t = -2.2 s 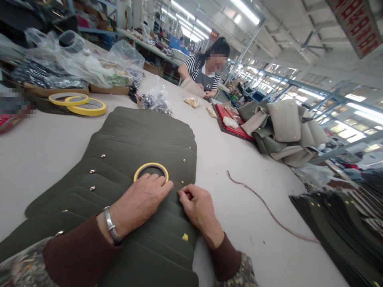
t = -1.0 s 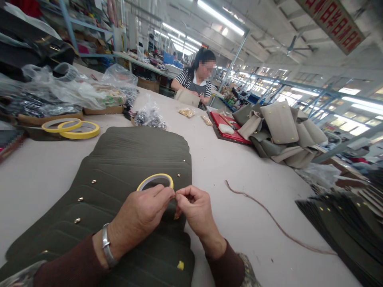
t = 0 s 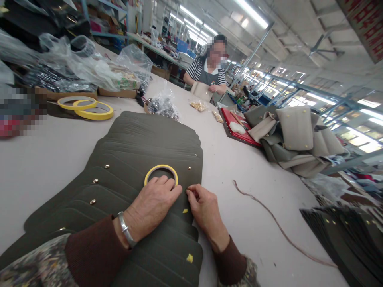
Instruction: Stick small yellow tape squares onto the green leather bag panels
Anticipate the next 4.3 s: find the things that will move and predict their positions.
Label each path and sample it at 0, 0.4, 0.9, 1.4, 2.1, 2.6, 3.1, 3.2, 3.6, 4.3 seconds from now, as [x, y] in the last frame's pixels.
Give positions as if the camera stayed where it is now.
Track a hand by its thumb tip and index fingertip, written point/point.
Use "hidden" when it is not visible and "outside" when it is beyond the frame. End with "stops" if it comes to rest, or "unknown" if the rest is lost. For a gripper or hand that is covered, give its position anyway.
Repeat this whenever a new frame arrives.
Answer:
yellow tape roll: [161, 177] [157, 178] [158, 177] [166, 178] [165, 179] [161, 178] [161, 178] [160, 178] [159, 179] [168, 181]
left hand: [173, 194]/[175, 196] [169, 193]/[172, 197] [173, 193]/[175, 197] [178, 195]/[188, 178] [177, 193]/[179, 198] [170, 198]/[174, 200] [170, 197]/[174, 201] [169, 196]/[173, 200] [168, 196]/[173, 200] [181, 196]/[189, 179]

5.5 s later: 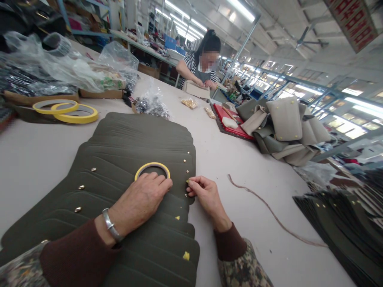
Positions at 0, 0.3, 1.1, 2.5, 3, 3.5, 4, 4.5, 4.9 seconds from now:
yellow tape roll: [152, 174] [152, 174] [152, 175] [163, 182] [152, 173] [151, 174] [150, 173] [160, 178] [160, 177]
left hand: [165, 189]/[167, 193] [165, 191]/[166, 193] [163, 191]/[166, 194] [172, 195]/[174, 202] [160, 192]/[165, 195] [160, 191]/[165, 195] [158, 190]/[165, 193] [171, 194]/[179, 176] [171, 192]/[177, 189]
right hand: [189, 180]/[189, 183] [189, 194]/[189, 198] [190, 198]/[187, 201] [183, 189]/[183, 192] [188, 187]/[188, 190] [189, 187]/[190, 185] [185, 191]/[183, 195] [183, 192]/[179, 186] [183, 194]/[177, 198]

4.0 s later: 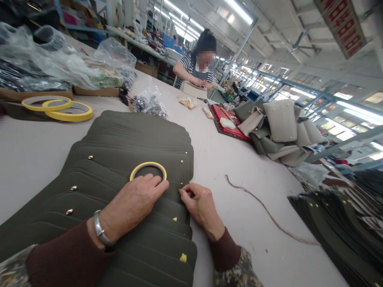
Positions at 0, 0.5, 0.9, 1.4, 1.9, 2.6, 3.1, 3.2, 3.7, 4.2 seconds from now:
yellow tape roll: [148, 174] [158, 178] [158, 178] [161, 184] [150, 171] [151, 172] [153, 170] [154, 170] [159, 175] [155, 170]
left hand: [155, 191]/[162, 194] [169, 194]/[177, 176] [168, 193]/[175, 190] [171, 197]/[172, 202] [162, 188]/[164, 191] [161, 188]/[164, 191] [164, 186]/[167, 188] [165, 185]/[171, 184] [169, 188]/[176, 176] [166, 184]/[168, 189]
right hand: [183, 191]/[181, 196] [181, 193]/[177, 187] [181, 195]/[175, 199] [187, 183]/[187, 185] [184, 186]/[183, 189] [187, 186]/[185, 189] [182, 193]/[181, 198] [183, 195]/[180, 199] [177, 188]/[170, 189] [174, 182]/[174, 185]

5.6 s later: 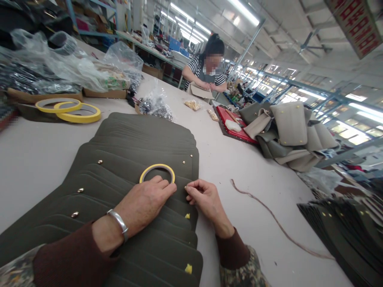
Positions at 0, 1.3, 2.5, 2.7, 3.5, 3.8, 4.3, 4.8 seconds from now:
yellow tape roll: [157, 175] [157, 172] [160, 175] [152, 168] [153, 172] [153, 173] [159, 176] [162, 177]
left hand: [167, 194]/[170, 197] [167, 189]/[171, 190] [171, 189]/[172, 192] [162, 185]/[164, 188] [162, 189]/[165, 192] [165, 189]/[166, 192] [170, 190]/[181, 176] [172, 192]/[178, 189]
right hand: [187, 187]/[187, 190] [184, 193]/[182, 199] [187, 182]/[187, 185] [187, 184]/[186, 187] [187, 191]/[187, 188] [182, 192]/[180, 194] [184, 192]/[180, 191] [184, 194]/[178, 197]

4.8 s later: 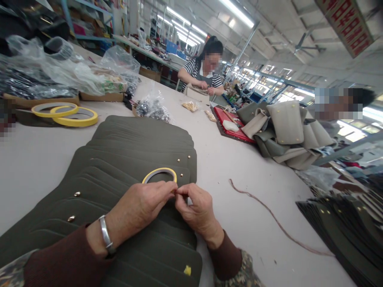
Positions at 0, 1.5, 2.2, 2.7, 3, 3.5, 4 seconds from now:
yellow tape roll: [160, 179] [151, 177] [150, 178] [153, 174] [157, 179] [159, 179] [156, 176]
left hand: [170, 194]/[176, 191] [166, 193]/[165, 196] [164, 193]/[164, 196] [164, 190]/[169, 190] [169, 190]/[179, 177] [169, 192]/[174, 191] [170, 193]/[171, 196]
right hand: [182, 195]/[176, 198] [181, 192]/[180, 194] [183, 194]/[182, 196] [179, 196]/[178, 202] [181, 191]/[179, 187] [181, 193]/[176, 195] [183, 183]/[184, 184]

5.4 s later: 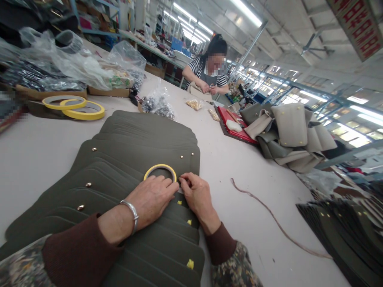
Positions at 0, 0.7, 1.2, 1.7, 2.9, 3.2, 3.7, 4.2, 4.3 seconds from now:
left hand: [171, 194]/[171, 196] [168, 187]/[171, 188] [173, 187]/[173, 190] [173, 187]/[180, 178] [164, 190]/[170, 194] [163, 192]/[170, 196] [170, 190]/[171, 195] [171, 187]/[179, 183] [171, 185]/[182, 173]
right hand: [182, 179]/[179, 180] [181, 190]/[178, 191] [182, 205]/[178, 207] [183, 188]/[180, 176] [187, 178]/[185, 181] [185, 179]/[182, 182] [185, 180]/[183, 183] [183, 191]/[179, 194] [186, 185]/[182, 181]

